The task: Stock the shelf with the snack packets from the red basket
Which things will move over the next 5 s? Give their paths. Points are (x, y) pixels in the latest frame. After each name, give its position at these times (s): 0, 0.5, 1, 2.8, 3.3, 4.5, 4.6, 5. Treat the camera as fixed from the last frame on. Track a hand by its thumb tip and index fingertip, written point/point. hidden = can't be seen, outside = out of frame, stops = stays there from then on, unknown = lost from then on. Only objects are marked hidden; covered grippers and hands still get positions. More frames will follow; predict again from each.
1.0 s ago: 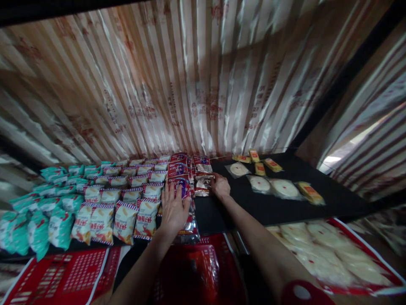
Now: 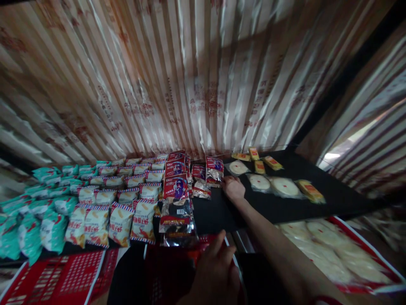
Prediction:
red and silver snack packet: (214, 171) (239, 222) (250, 269) (158, 174) (153, 198) (147, 216) stops
red and silver snack packet: (200, 180) (200, 180) (200, 180) (200, 180) (200, 180) (199, 180) (199, 180) (212, 191)
left hand: (234, 270)/(237, 247) (238, 261)/(226, 247) (249, 277)/(242, 259) (160, 199)/(163, 190) (161, 229)/(167, 217) (205, 292)/(219, 287) (208, 293)/(221, 289) (176, 280)/(184, 273)
right hand: (222, 183)/(221, 183) (253, 238)/(246, 235) (271, 291)/(263, 264) (179, 161)/(182, 153) (179, 181)/(180, 173) (201, 199)/(200, 188) (201, 199)/(201, 188) (221, 215)/(215, 205)

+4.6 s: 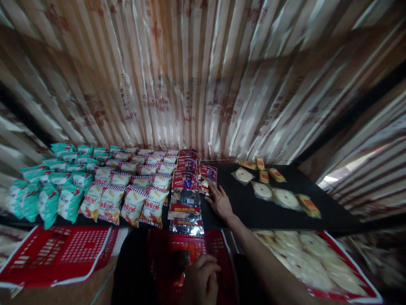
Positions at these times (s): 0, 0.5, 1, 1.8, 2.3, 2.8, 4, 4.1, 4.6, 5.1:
red and silver snack packet: (207, 180) (219, 191) (226, 209) (225, 288) (209, 261) (206, 255) (229, 216) (228, 217) (216, 203) (185, 179)
left hand: (211, 275)/(223, 274) (188, 258)/(195, 254) (166, 264)/(174, 277) (226, 291)/(221, 274) (207, 269)/(206, 253) (199, 258)/(198, 246) (193, 195)/(190, 183) (195, 199)/(191, 186) (198, 222)/(193, 202) (194, 222)/(192, 202)
right hand: (208, 197)/(208, 187) (225, 214)/(220, 205) (245, 224)/(239, 218) outside (218, 249)/(224, 223) (211, 241)/(220, 220) (239, 210)/(244, 201) (239, 212)/(243, 203) (225, 194)/(229, 185) (190, 172)/(187, 166)

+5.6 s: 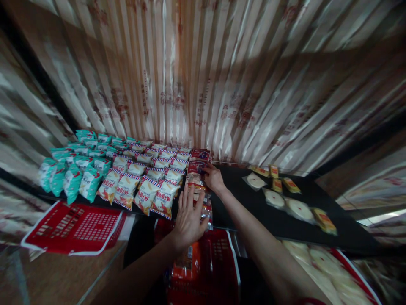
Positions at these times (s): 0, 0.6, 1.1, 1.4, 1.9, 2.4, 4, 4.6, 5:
red and silver snack packet: hidden hidden hidden hidden hidden hidden (179, 255) (171, 256) (186, 264)
right hand: (207, 174)/(201, 170) (191, 165)/(196, 160) (189, 169)/(195, 162) unknown

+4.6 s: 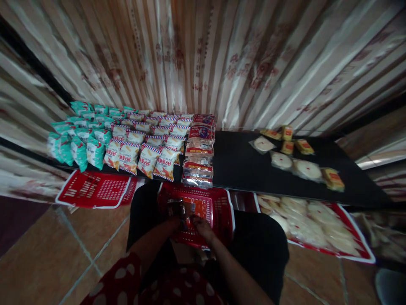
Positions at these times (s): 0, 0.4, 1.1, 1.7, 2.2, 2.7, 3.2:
red and silver snack packet: (177, 210) (189, 215) (213, 230) (242, 186) (234, 183) (208, 145) (200, 152)
right hand: (190, 218)/(189, 220) (192, 216)/(189, 209) (216, 231)/(212, 226) (242, 198)/(234, 189) (251, 175)/(244, 168) (214, 133)/(226, 123) (207, 141)/(205, 137)

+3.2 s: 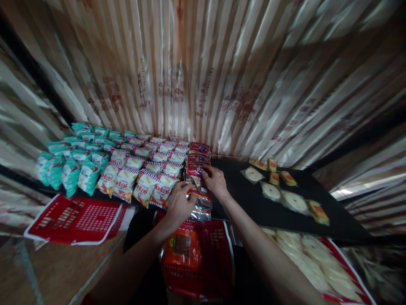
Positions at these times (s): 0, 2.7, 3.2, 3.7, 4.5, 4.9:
red and silver snack packet: hidden hidden hidden (199, 260) (236, 257) (233, 243)

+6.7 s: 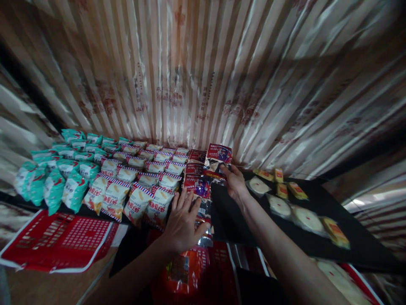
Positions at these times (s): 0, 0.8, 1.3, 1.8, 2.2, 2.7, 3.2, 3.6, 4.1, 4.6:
red and silver snack packet: (197, 198) (197, 198) (198, 199) (198, 201) (197, 207) (197, 217) (197, 226) (192, 233) (197, 190) (198, 197)
red and silver snack packet: (216, 164) (209, 157) (210, 157) (226, 163) (213, 166) (204, 167) (199, 169) (197, 168) (199, 164) (199, 164)
left hand: (207, 224)/(201, 200) (207, 229)/(202, 204) (206, 231)/(202, 205) (206, 231)/(203, 206) (206, 251)/(204, 213) (190, 245)/(202, 221) (193, 247)/(203, 229) (184, 257)/(195, 231) (196, 204)/(205, 192) (203, 226)/(207, 203)
right hand: (220, 165)/(223, 165) (211, 159)/(213, 158) (214, 159)/(217, 157) (232, 164)/(233, 163) (218, 167)/(220, 164) (210, 167)/(213, 162) (205, 170)/(208, 164) (204, 173)/(205, 170) (212, 175)/(208, 172) (211, 176)/(208, 176)

